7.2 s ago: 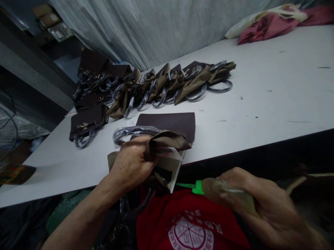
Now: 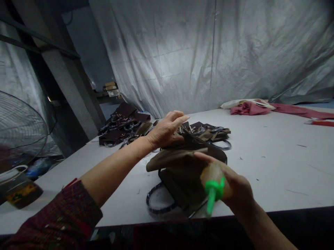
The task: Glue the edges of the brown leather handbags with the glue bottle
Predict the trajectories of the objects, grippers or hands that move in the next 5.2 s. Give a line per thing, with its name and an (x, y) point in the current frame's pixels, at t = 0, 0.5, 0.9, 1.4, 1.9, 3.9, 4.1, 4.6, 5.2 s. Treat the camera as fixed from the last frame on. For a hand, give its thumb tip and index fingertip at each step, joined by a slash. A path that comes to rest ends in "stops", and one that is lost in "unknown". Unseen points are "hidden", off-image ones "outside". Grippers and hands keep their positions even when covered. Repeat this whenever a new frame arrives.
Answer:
glue bottle with green nozzle: (215, 182) (209, 151) (185, 157) (217, 142) (218, 140) (205, 176) (197, 163) (203, 162) (235, 192)
brown leather handbag with olive lining: (185, 174) (193, 168) (198, 172) (194, 161) (197, 164) hidden (161, 194) (160, 201) (161, 198)
left hand: (184, 137)/(190, 120) (203, 188)/(204, 165) unknown
right hand: (211, 171)/(192, 161) (213, 137)/(196, 133) (196, 142)/(180, 140) (220, 131)/(212, 133) (221, 129)/(213, 132) (204, 162)/(193, 164) (198, 156)/(191, 154) (205, 153)/(199, 154) (233, 183)/(233, 187)

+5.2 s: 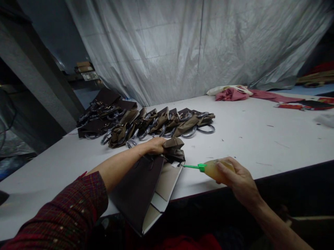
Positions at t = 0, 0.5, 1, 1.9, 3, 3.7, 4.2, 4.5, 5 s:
glue bottle with green nozzle: (218, 170) (213, 169) (210, 173) (211, 175) (205, 193) (210, 174) (210, 184) (210, 187) (210, 180)
brown leather handbag with olive lining: (149, 184) (150, 190) (150, 192) (150, 192) (150, 190) (154, 181) (154, 183) (153, 182) (152, 180)
left hand: (171, 155)/(172, 151) (167, 154)/(171, 151) (168, 154)/(171, 151) (169, 154)/(171, 151) (169, 153)/(171, 149) (165, 146)/(165, 143) stops
right hand: (216, 163)/(215, 166) (212, 164)/(214, 168) (210, 171)/(210, 174) (211, 176)/(208, 176) (207, 196)/(202, 193) (209, 174)/(208, 173) (208, 180)/(207, 181) (207, 182)/(208, 184) (210, 180)/(210, 181)

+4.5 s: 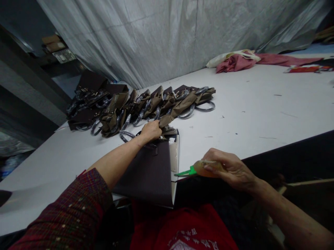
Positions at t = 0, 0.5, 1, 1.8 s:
glue bottle with green nozzle: (208, 169) (208, 161) (210, 176) (209, 173)
right hand: (205, 164)/(205, 166) (207, 161)/(207, 162) (207, 168)/(210, 174) (206, 167)/(209, 174)

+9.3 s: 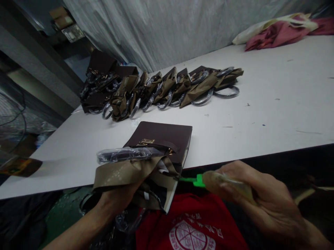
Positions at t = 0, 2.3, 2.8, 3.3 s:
glue bottle with green nozzle: (224, 186) (236, 181) (267, 165) (265, 128)
brown leather handbag with olive lining: hidden hidden (135, 132) (142, 138)
right hand: (225, 187)/(219, 186) (235, 175)/(233, 176) (275, 151)/(263, 147) (273, 107)/(256, 107)

